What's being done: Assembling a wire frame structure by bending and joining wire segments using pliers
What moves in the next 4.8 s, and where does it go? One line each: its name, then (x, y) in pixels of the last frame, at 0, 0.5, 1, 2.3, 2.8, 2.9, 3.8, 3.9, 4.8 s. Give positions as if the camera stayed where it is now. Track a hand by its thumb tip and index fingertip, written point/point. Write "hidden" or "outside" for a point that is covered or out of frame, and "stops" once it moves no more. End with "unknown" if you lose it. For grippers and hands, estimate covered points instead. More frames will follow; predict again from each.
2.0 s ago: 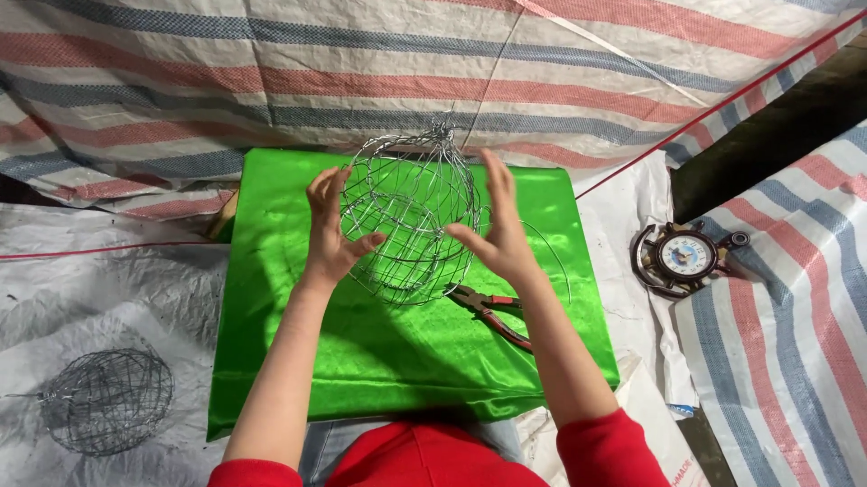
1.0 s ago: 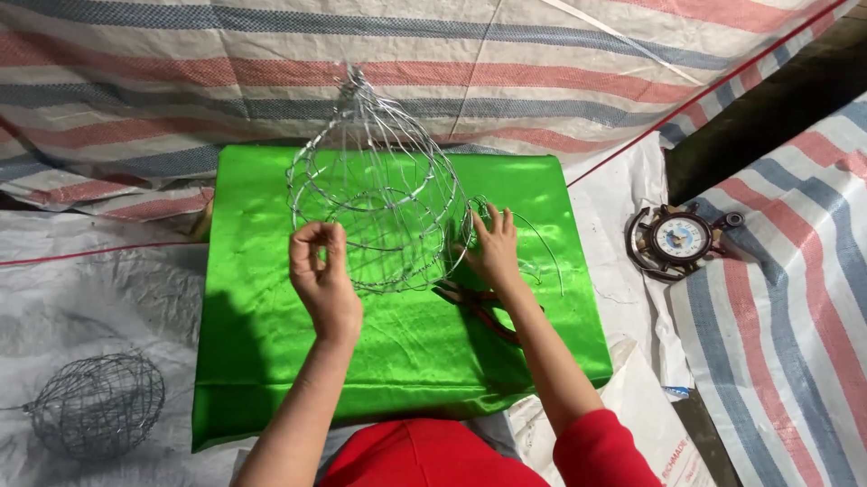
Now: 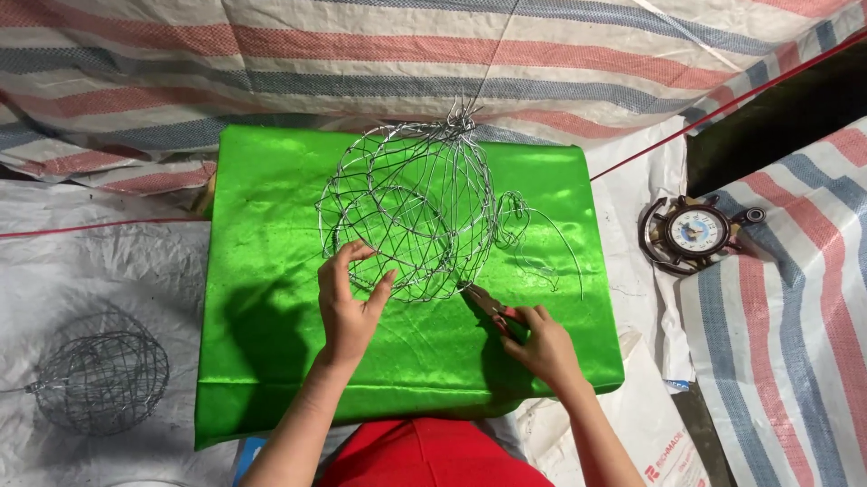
silver wire cage frame: (406, 211) (384, 194) (334, 216) (374, 297) (316, 269) (301, 262) (255, 244) (301, 240) (384, 273)
red-handled pliers: (497, 314) (523, 320) (507, 332) (486, 360) (480, 356) (477, 352) (469, 321) (464, 320) (478, 300)
left hand: (397, 271)/(360, 242) (307, 236)/(312, 234) (248, 241)/(245, 231) (274, 259)/(265, 225) (219, 248)/(226, 243) (217, 243)/(226, 247) (169, 258)/(187, 259) (189, 256)/(200, 262) (283, 293)/(282, 265)
right hand: (502, 346)/(513, 314) (529, 350)/(498, 324) (512, 366)/(483, 334) (510, 375)/(486, 382) (489, 379)/(473, 380) (486, 377)/(470, 376) (472, 348)/(451, 323) (469, 349)/(453, 323) (490, 329)/(490, 323)

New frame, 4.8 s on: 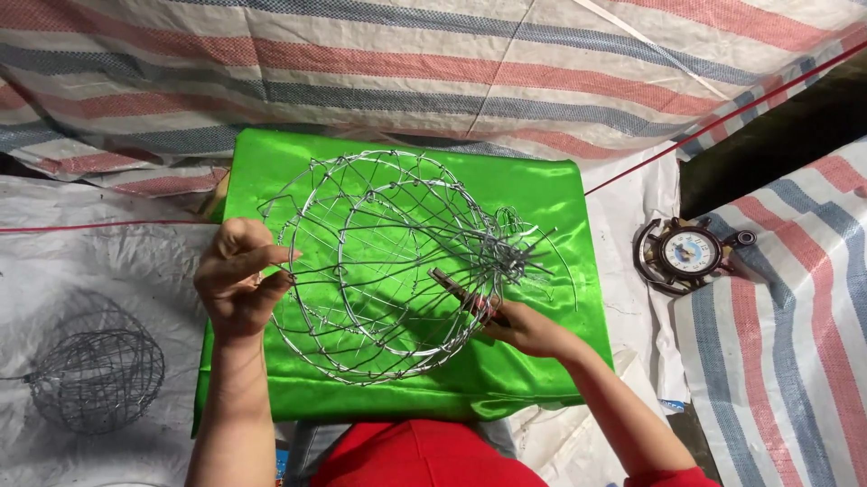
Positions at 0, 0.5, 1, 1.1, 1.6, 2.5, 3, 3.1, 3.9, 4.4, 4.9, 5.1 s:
silver wire cage frame: (386, 264) (378, 275) (419, 290) (425, 293) (419, 292) (354, 259) (395, 279) (408, 283) (425, 298) (428, 303) stops
red-handled pliers: (474, 302) (477, 303) (462, 309) (462, 309) (457, 310) (458, 334) (459, 326) (460, 323) (457, 320) stops
left hand: (292, 277)/(292, 252) (278, 270)/(284, 248) (328, 280)/(334, 260) (335, 280)/(342, 262) (331, 278)/(338, 258) (248, 225)/(255, 203) (310, 247)/(309, 218) (321, 248)/(322, 220) (363, 267)/(366, 246) (370, 273)/(373, 257) (376, 279)/(383, 263) (374, 281)/(378, 265)
right hand: (485, 332)/(484, 327) (495, 336)/(487, 329) (486, 341)/(470, 331) (479, 333)/(459, 308) (478, 336)/(464, 311) (470, 369)/(456, 360) (480, 349)/(466, 339) (475, 358)/(459, 331) (473, 345)/(454, 332) (466, 348)/(455, 326) (463, 346)/(460, 339) (465, 345)/(459, 343)

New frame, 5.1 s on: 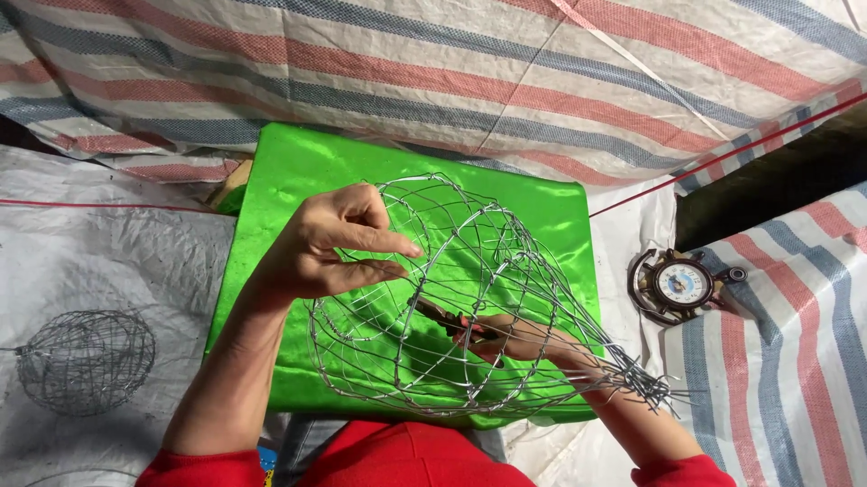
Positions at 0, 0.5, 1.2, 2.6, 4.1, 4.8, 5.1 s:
silver wire cage frame: (458, 298) (459, 313) (412, 251) (344, 225) (340, 237) (398, 251) (430, 268)
left hand: (408, 271)/(414, 255) (423, 282)/(433, 268) (326, 196)/(331, 169) (245, 182)/(260, 164) (250, 187)/(259, 199) (318, 204)/(323, 190) (367, 227)/(370, 203)

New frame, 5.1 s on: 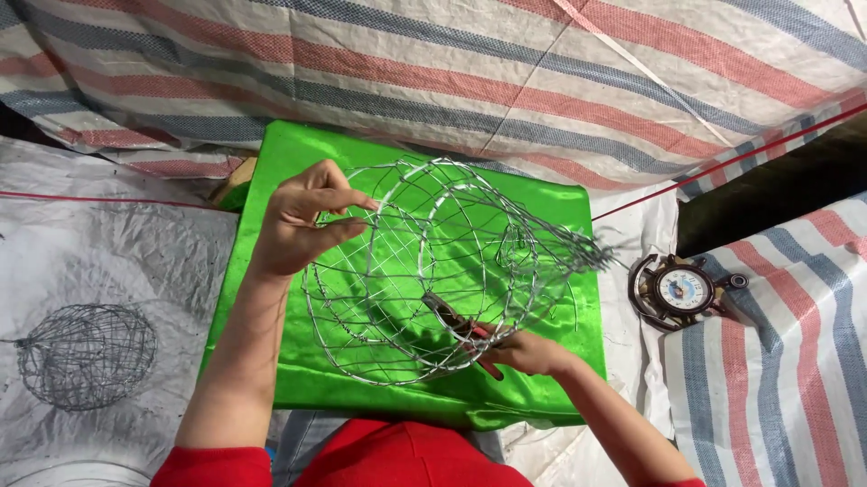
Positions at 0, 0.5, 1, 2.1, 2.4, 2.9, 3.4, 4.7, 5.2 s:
silver wire cage frame: (431, 271) (457, 292) (430, 277) (401, 226) (407, 235) (411, 236) (409, 232) (409, 240) (411, 241)
red-handled pliers: (469, 331) (461, 327) (456, 330) (485, 338) (480, 329) (472, 331) (460, 344) (487, 347) (489, 347)
left hand: (369, 228)/(372, 205) (402, 256)/(408, 235) (355, 222)/(360, 200) (322, 224)/(317, 219) (362, 251)/(355, 249) (357, 262)/(320, 219) (355, 262)/(322, 221) (361, 268)/(323, 230) (365, 291)/(307, 233)
right hand: (484, 355)/(465, 341) (462, 335)/(451, 324) (460, 349)/(449, 332) (487, 354)/(470, 333) (476, 349)/(466, 326) (466, 346)/(458, 324) (461, 362)/(448, 340) (448, 332)/(456, 304) (491, 259)/(522, 222)

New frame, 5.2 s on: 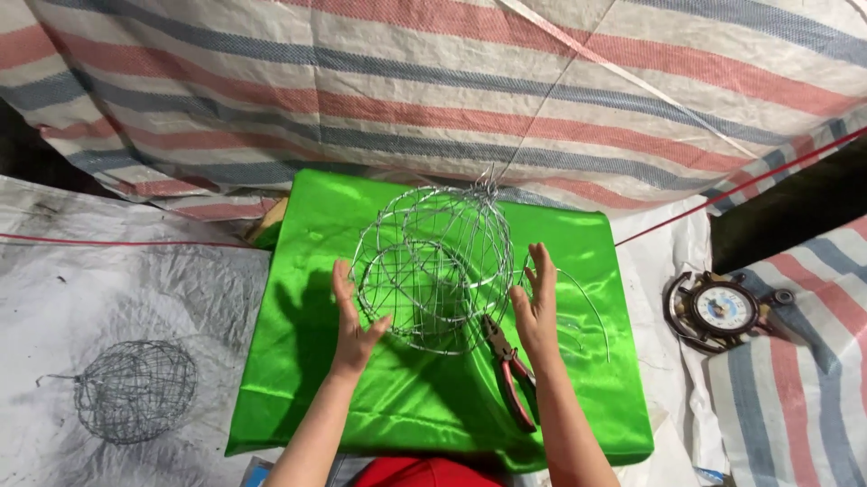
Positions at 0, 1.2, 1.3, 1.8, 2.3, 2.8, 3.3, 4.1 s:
silver wire cage frame: (433, 268) (460, 272) (462, 276) (423, 292) (424, 274) (440, 287) (439, 284) (435, 311)
red-handled pliers: (507, 363) (507, 363) (507, 363) (507, 363) (507, 363) (507, 353) (507, 344) (555, 372)
left hand: (391, 317)/(337, 264) (454, 223)/(466, 188) (449, 232)/(465, 199) (468, 209)/(486, 186) (431, 195)/(456, 176) (469, 243)/(479, 203) (455, 225)/(467, 193) (456, 263)/(480, 225)
right hand: (512, 282)/(541, 244) (486, 316)/(506, 262) (520, 309)/(545, 262) (479, 316)/(506, 252) (454, 313)/(502, 261) (508, 314)/(546, 271) (487, 347)/(523, 306) (544, 381)/(525, 365)

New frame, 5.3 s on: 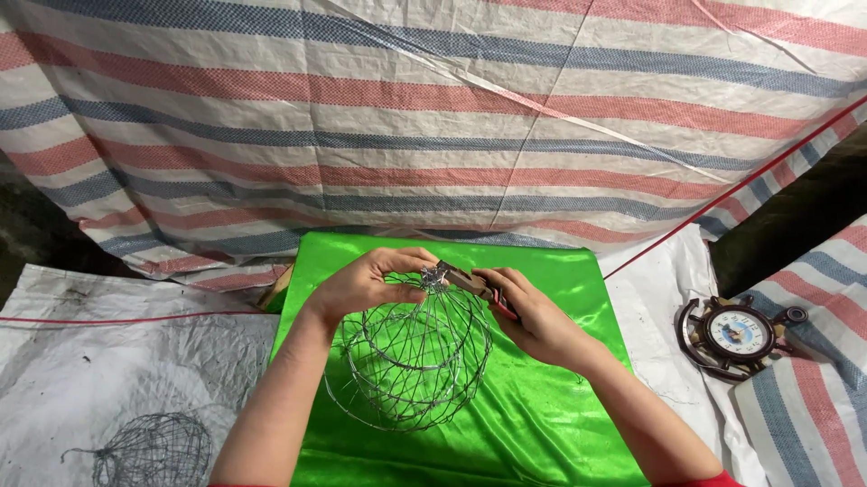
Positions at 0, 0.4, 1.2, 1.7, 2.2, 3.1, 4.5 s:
silver wire cage frame: (410, 349) (409, 370) (410, 377) (408, 366) (423, 368) (406, 363) (390, 361)
red-handled pliers: (485, 291) (488, 289) (486, 289) (497, 308) (497, 318) (496, 293) (474, 313)
left hand: (428, 300)/(444, 279) (423, 329)/(448, 319) (391, 325)/(424, 325) (420, 322)/(443, 298) (438, 333)/(439, 292) (448, 329)/(443, 292) (426, 313)/(417, 270)
right hand: (494, 308)/(476, 270) (506, 305)/(480, 262) (513, 302)/(481, 253) (522, 322)/(496, 274) (500, 332)/(500, 288) (508, 290)/(497, 264) (494, 342)/(494, 280)

